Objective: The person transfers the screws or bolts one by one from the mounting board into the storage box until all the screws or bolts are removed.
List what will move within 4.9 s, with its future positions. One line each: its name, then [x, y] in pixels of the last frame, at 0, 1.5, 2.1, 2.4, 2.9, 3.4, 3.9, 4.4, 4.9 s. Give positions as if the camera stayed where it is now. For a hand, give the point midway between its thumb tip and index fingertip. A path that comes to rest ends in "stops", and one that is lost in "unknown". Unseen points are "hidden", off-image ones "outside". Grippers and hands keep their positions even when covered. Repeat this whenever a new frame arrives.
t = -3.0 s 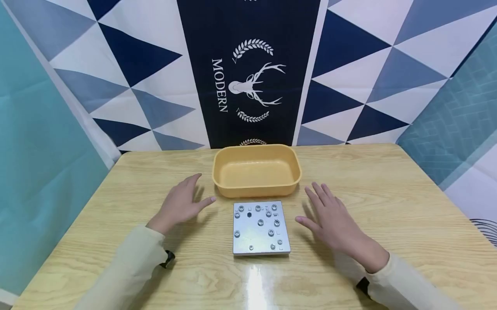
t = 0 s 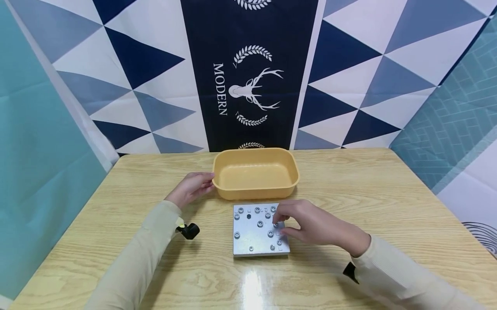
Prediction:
silver socket-head bolt: [280, 243] hidden hidden [278, 240] [278, 241] [277, 230] [276, 219] [275, 208] [280, 192]
right hand: [284, 230] [284, 240] [287, 238] [288, 234] [284, 237] [284, 238] [286, 224] [285, 209] [290, 194]

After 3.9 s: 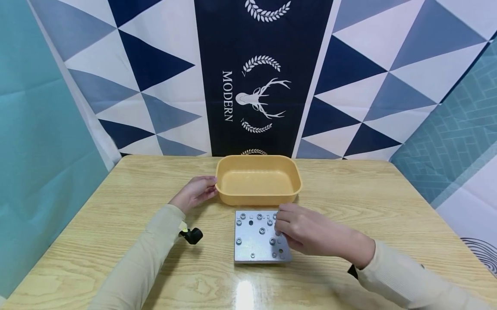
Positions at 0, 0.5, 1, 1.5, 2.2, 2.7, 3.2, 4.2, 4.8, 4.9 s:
silver socket-head bolt: [280, 227] [280, 216] [285, 201] [280, 186] [270, 166] [263, 163] [257, 159] [266, 174] stops
right hand: [291, 233] [290, 218] [295, 203] [289, 191] [277, 170] [272, 164] [268, 160] [262, 162] [267, 180] [267, 184]

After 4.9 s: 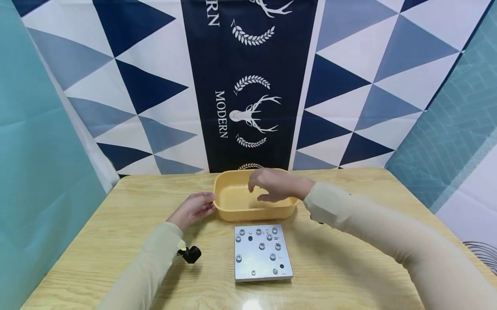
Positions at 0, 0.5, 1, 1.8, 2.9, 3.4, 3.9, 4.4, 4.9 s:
small silver screw: [275, 271] [275, 271] [275, 271] [273, 271] [272, 272] [272, 269] [272, 264] [271, 237] [269, 199]
right hand: [263, 196] [264, 227] [272, 255] [281, 274] [277, 270] [278, 268] [279, 259] [274, 234] [274, 198]

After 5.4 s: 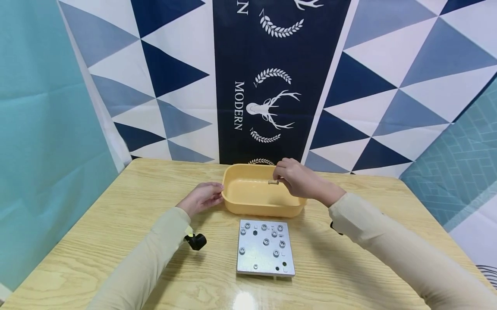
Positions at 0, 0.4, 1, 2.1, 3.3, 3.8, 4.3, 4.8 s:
small silver screw: [278, 181] [278, 176] [273, 174] [259, 169] [244, 183] stops
right hand: [286, 180] [286, 174] [281, 170] [267, 166] [269, 183] [269, 204] [266, 223] [267, 239]

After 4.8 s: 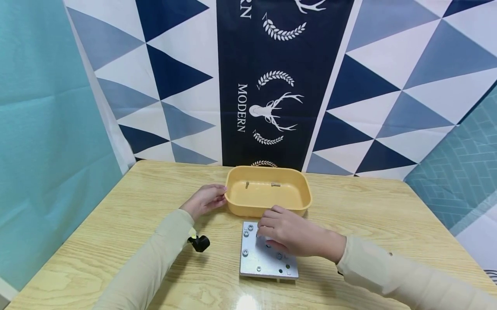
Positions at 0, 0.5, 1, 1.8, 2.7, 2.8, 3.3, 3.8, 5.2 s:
small silver screw: [259, 269] [259, 269] [259, 269] [257, 270] [258, 267] [258, 266] [258, 265] [258, 264] [268, 224]
right hand: [269, 240] [267, 257] [264, 264] [264, 267] [261, 271] [261, 270] [264, 262] [263, 263] [275, 222]

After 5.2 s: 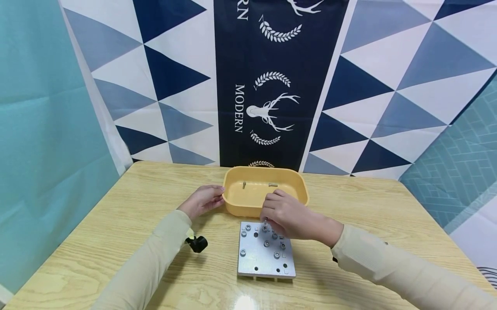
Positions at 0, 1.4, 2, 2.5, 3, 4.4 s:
small silver screw: [266, 223] [269, 191] [270, 182] [269, 170] [263, 171] [248, 194]
right hand: [272, 220] [275, 188] [275, 176] [276, 167] [270, 168] [269, 187]

